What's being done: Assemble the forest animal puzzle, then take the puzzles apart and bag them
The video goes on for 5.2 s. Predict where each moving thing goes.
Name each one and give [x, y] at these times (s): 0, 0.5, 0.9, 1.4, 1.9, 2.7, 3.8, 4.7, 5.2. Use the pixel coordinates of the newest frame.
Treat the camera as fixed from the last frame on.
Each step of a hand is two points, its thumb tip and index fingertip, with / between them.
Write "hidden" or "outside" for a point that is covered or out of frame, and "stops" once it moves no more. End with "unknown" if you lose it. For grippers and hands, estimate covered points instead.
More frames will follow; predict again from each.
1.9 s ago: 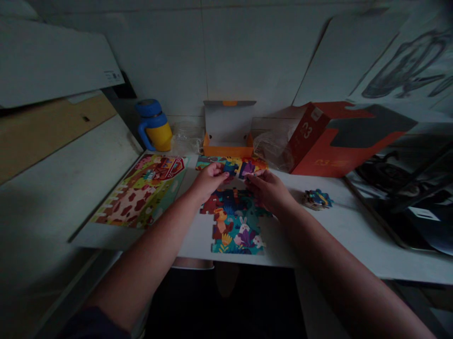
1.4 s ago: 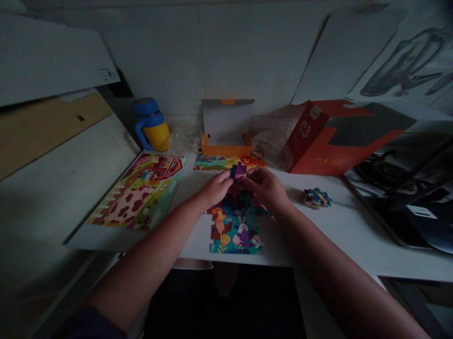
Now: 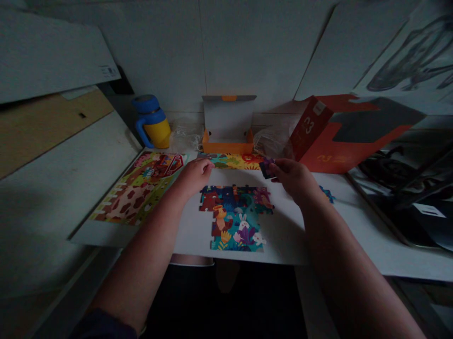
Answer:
stack of puzzle pieces with purple top: [268, 169] [252, 177] [230, 193] [229, 195] [240, 174] [241, 172] [240, 181] [239, 175] [249, 170]
dark blue puzzle piece: [226, 190] [226, 190] hidden hidden hidden hidden [217, 190] hidden hidden
left hand: [211, 166]/[215, 168] [207, 202]/[208, 186] [208, 201]/[208, 189] [209, 197]/[207, 193] [235, 181]/[239, 178] [238, 185]/[238, 163] [223, 197]/[220, 190] [236, 178]/[241, 175] [237, 192]/[233, 182]
right hand: [267, 164]/[266, 166] [251, 173]/[252, 179] [230, 190]/[230, 194] [230, 192]/[230, 196] [242, 172]/[242, 176] [243, 171]/[241, 173] [238, 180]/[242, 182] [240, 176]/[239, 176] [249, 168]/[249, 173]

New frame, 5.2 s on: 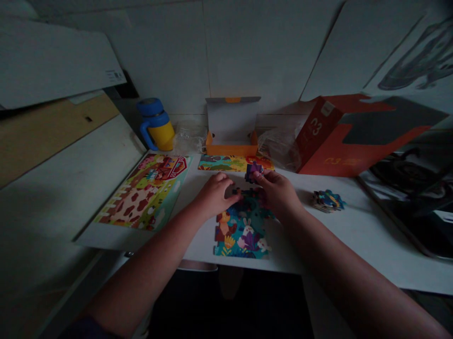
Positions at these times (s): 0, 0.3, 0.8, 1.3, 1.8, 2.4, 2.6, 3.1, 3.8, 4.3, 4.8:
stack of puzzle pieces with purple top: [253, 173] [250, 177] [250, 177] [253, 174] [255, 173] [244, 180] [244, 181] [264, 178] [263, 180] [261, 177] [263, 175]
dark patterned puzzle piece: [236, 193] [233, 192] [234, 191] [232, 188] [231, 184] hidden hidden hidden hidden hidden hidden
left hand: [241, 195]/[237, 185] [241, 204]/[236, 191] [242, 203]/[239, 188] [241, 195]/[237, 183] [241, 191]/[238, 184] [237, 188]/[241, 172] [240, 189]/[246, 177] [234, 183]/[239, 180] [247, 212]/[247, 195] [248, 216]/[245, 203] [251, 208]/[247, 194]
right hand: [253, 171]/[253, 176] [249, 175]/[250, 180] [248, 175]/[250, 181] [253, 173]/[255, 179] [255, 170]/[256, 177] [246, 180]/[245, 177] [244, 181]/[241, 181] [262, 179]/[261, 176] [263, 181]/[263, 181] [258, 180]/[260, 182] [259, 176]/[263, 181]

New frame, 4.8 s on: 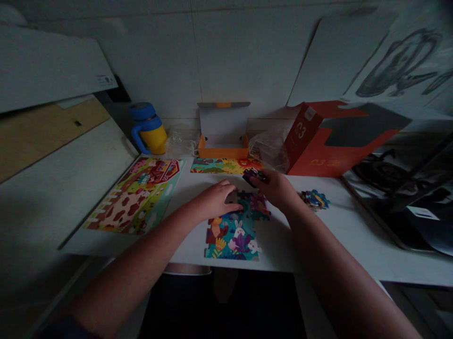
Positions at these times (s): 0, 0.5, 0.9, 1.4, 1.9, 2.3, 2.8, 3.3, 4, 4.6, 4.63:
stack of puzzle pieces with purple top: [254, 177] [255, 178] [254, 181] [244, 181] [245, 181] [253, 179] [268, 169] [267, 167] [250, 179] [255, 180] [255, 181]
teal puzzle piece: [243, 196] [244, 194] [241, 195] [233, 182] hidden hidden hidden hidden hidden hidden hidden
left hand: [242, 209]/[239, 196] [246, 210]/[241, 192] [246, 204]/[240, 196] [238, 184]/[242, 178] [237, 187]/[244, 171] [232, 185]/[240, 173] [263, 213]/[258, 194] [261, 203]/[258, 199] [244, 190]/[251, 182] [241, 187]/[245, 185] [246, 193]/[248, 189]
right hand: [250, 178]/[254, 183] [252, 176]/[253, 180] [251, 180]/[254, 184] [245, 184]/[247, 176] [245, 183]/[244, 175] [249, 184]/[250, 178] [262, 172]/[266, 172] [261, 170]/[266, 173] [249, 182]/[249, 172] [255, 185]/[255, 182] [256, 186]/[255, 183]

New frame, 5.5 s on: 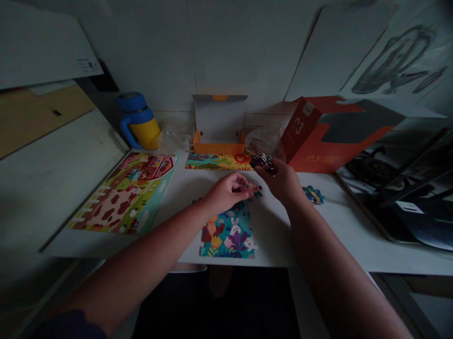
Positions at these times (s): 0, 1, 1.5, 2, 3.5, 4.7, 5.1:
stack of puzzle pieces with purple top: [263, 164] [243, 180] [244, 177] [252, 172] [241, 181] [248, 176] [246, 171]
forest animal puzzle: [226, 232] [226, 232] [226, 232] [226, 232] [226, 232] [227, 242] [228, 242]
navy puzzle piece: hidden [227, 208] [227, 208] [227, 208] [227, 208] [231, 210] [227, 174]
left hand: [252, 194]/[246, 187] [230, 188]/[244, 174] [235, 186]/[241, 170] [243, 218]/[244, 201] [228, 183]/[235, 174] [231, 219]/[230, 208] [226, 176]/[229, 173]
right hand: [257, 168]/[263, 171] [243, 185]/[241, 175] [245, 180]/[244, 176] [248, 173]/[251, 173] [238, 187]/[239, 179] [244, 179]/[247, 173] [243, 174]/[246, 171]

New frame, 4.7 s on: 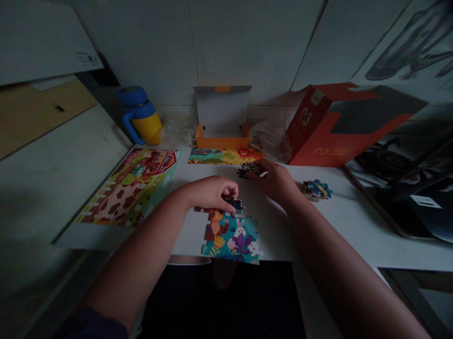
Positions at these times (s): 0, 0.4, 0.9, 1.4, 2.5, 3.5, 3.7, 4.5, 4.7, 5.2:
stack of puzzle pieces with purple top: [252, 170] [250, 165] [242, 172] [244, 175] [244, 170] [240, 172] [240, 173] [239, 178] [238, 181] [236, 177]
forest animal puzzle: [231, 235] [231, 235] [231, 235] [231, 235] [239, 223] stops
navy puzzle piece: [234, 204] [230, 168] hidden hidden hidden hidden hidden hidden hidden hidden
red and blue puzzle piece: hidden [220, 204] [220, 204] [220, 204] [224, 197] [221, 195] [221, 189] hidden hidden hidden
dark red puzzle piece: hidden [204, 205] [204, 205] [204, 205] [204, 205] [204, 205] [204, 205] [204, 205] [213, 197] [210, 183]
left hand: [234, 213]/[233, 202] [229, 170]/[232, 167] [227, 179]/[240, 173] [222, 173]/[222, 175] [219, 200]/[218, 185] [226, 201]/[225, 196] [225, 192]/[224, 188] [215, 186]/[217, 173] [212, 205]/[214, 188] [212, 187]/[209, 182]
right hand: [247, 173]/[251, 167] [246, 168]/[250, 165] [241, 176]/[243, 167] [241, 179]/[242, 168] [241, 174]/[245, 167] [239, 176]/[241, 174] [240, 176]/[240, 174] [235, 184]/[237, 173] [233, 188]/[236, 178] [233, 185]/[236, 173]

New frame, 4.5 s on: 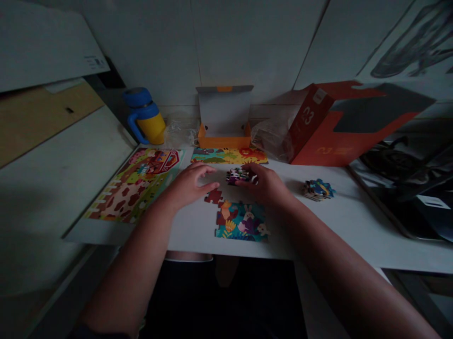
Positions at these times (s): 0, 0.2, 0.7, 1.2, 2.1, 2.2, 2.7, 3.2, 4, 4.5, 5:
stack of puzzle pieces with purple top: [241, 177] [239, 180] [238, 176] [235, 180] [239, 177] [241, 176] [243, 172] [240, 190] [236, 176] [244, 174] [245, 176]
forest animal puzzle: [241, 221] [241, 221] [241, 221] [241, 221] [241, 221] [241, 220] [241, 216] [241, 217] [242, 217] [242, 217] [241, 211]
dark red puzzle piece: [214, 197] [215, 196] [211, 182] hidden hidden hidden hidden hidden hidden hidden hidden
orange animal puzzle piece: [226, 211] [226, 211] [226, 211] [226, 211] [226, 211] [226, 209] [222, 203] [222, 204] [221, 181] hidden hidden
left hand: [216, 184]/[218, 172] [213, 203]/[215, 187] [214, 186]/[211, 181] [218, 182]/[226, 175] [223, 235]/[231, 202] [224, 232]/[230, 203] [224, 221]/[225, 201] [227, 216]/[225, 202] [224, 184]/[224, 181] [226, 188]/[224, 179] [234, 228]/[240, 208]
right hand: [236, 183]/[239, 172] [235, 186]/[237, 177] [234, 183]/[237, 172] [232, 188]/[233, 174] [237, 184]/[238, 174] [237, 182]/[240, 171] [238, 177]/[242, 170] [241, 186]/[236, 190] [237, 181]/[234, 177] [240, 180]/[242, 170] [241, 181]/[243, 170]

